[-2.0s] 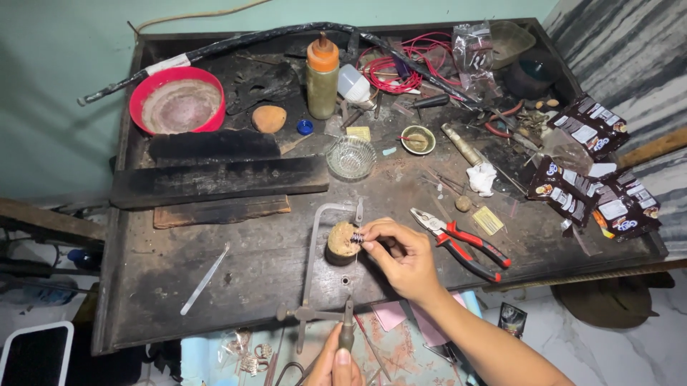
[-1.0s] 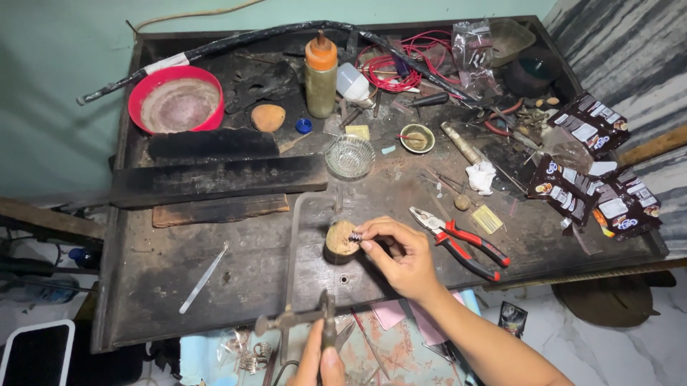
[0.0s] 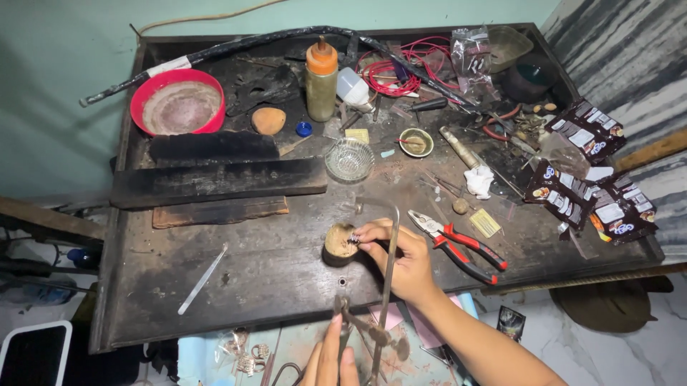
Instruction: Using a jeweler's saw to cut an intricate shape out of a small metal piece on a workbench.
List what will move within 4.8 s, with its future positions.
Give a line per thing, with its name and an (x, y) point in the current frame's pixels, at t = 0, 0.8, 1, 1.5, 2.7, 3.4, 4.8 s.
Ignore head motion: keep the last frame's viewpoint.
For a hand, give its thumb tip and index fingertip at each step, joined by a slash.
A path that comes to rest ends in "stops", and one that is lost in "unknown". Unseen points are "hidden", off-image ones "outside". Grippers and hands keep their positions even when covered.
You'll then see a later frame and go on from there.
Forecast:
metal-framed jeweler's saw: (386, 287) (385, 276) (384, 279) (391, 272) (392, 278) (395, 290) (398, 270)
left hand: (343, 351)/(339, 317) (344, 336)/(342, 304) (344, 337)/(344, 305) (349, 334)/(348, 301) (345, 348)/(344, 311) (346, 351)/(345, 317) (349, 334)/(349, 300)

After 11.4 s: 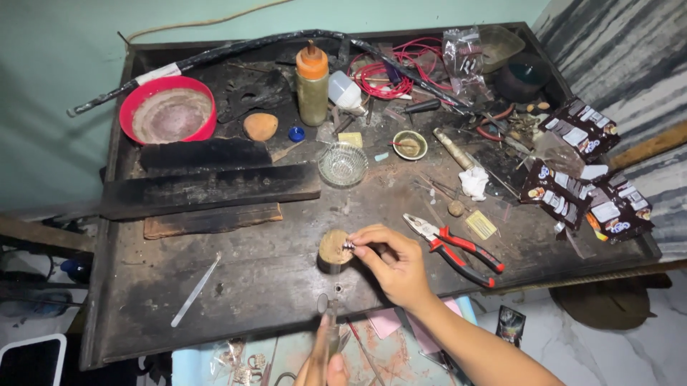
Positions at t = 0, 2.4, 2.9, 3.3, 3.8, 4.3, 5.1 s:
metal-framed jeweler's saw: (325, 285) hidden hidden hidden (285, 285) (288, 287) (310, 289)

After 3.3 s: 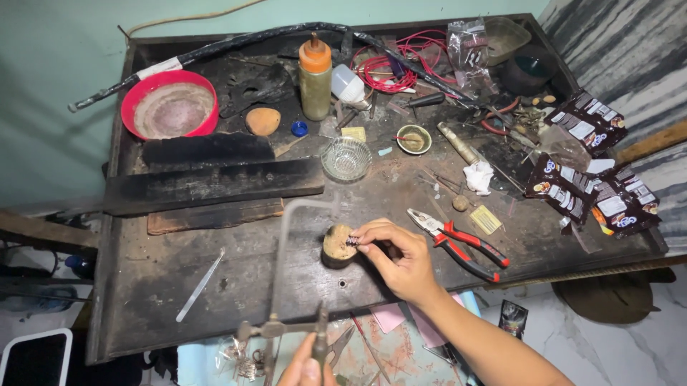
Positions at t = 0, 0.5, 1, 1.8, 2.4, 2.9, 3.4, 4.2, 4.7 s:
metal-framed jeweler's saw: hidden (290, 279) (293, 281) (315, 283) (390, 280) (391, 281) (395, 276) (398, 271) (396, 270)
right hand: (361, 244)/(361, 245) (367, 241)/(374, 241) (366, 240)/(374, 243) (362, 241)/(363, 238) stops

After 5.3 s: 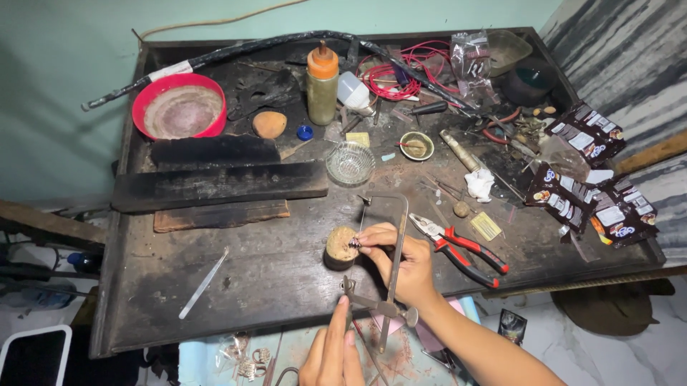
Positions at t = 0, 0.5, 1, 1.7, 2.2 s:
metal-framed jeweler's saw: (394, 273) (390, 294) (391, 287) (388, 305) (391, 300)
left hand: (344, 331)/(347, 299) (339, 353)/(339, 321) (341, 347)/(341, 314) (336, 367)/(334, 333) (340, 359)/(340, 325)

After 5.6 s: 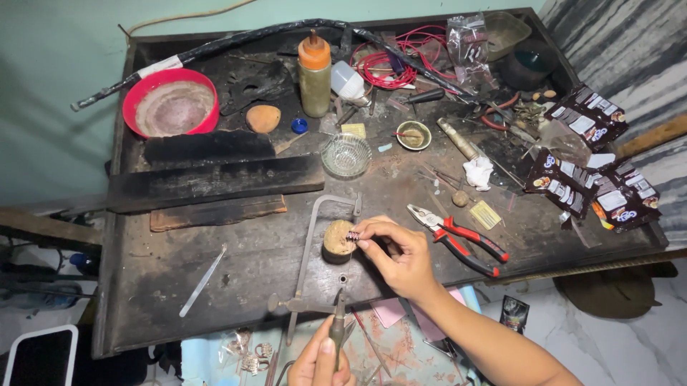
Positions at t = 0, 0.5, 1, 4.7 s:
metal-framed jeweler's saw: (302, 271) hidden hidden (333, 291)

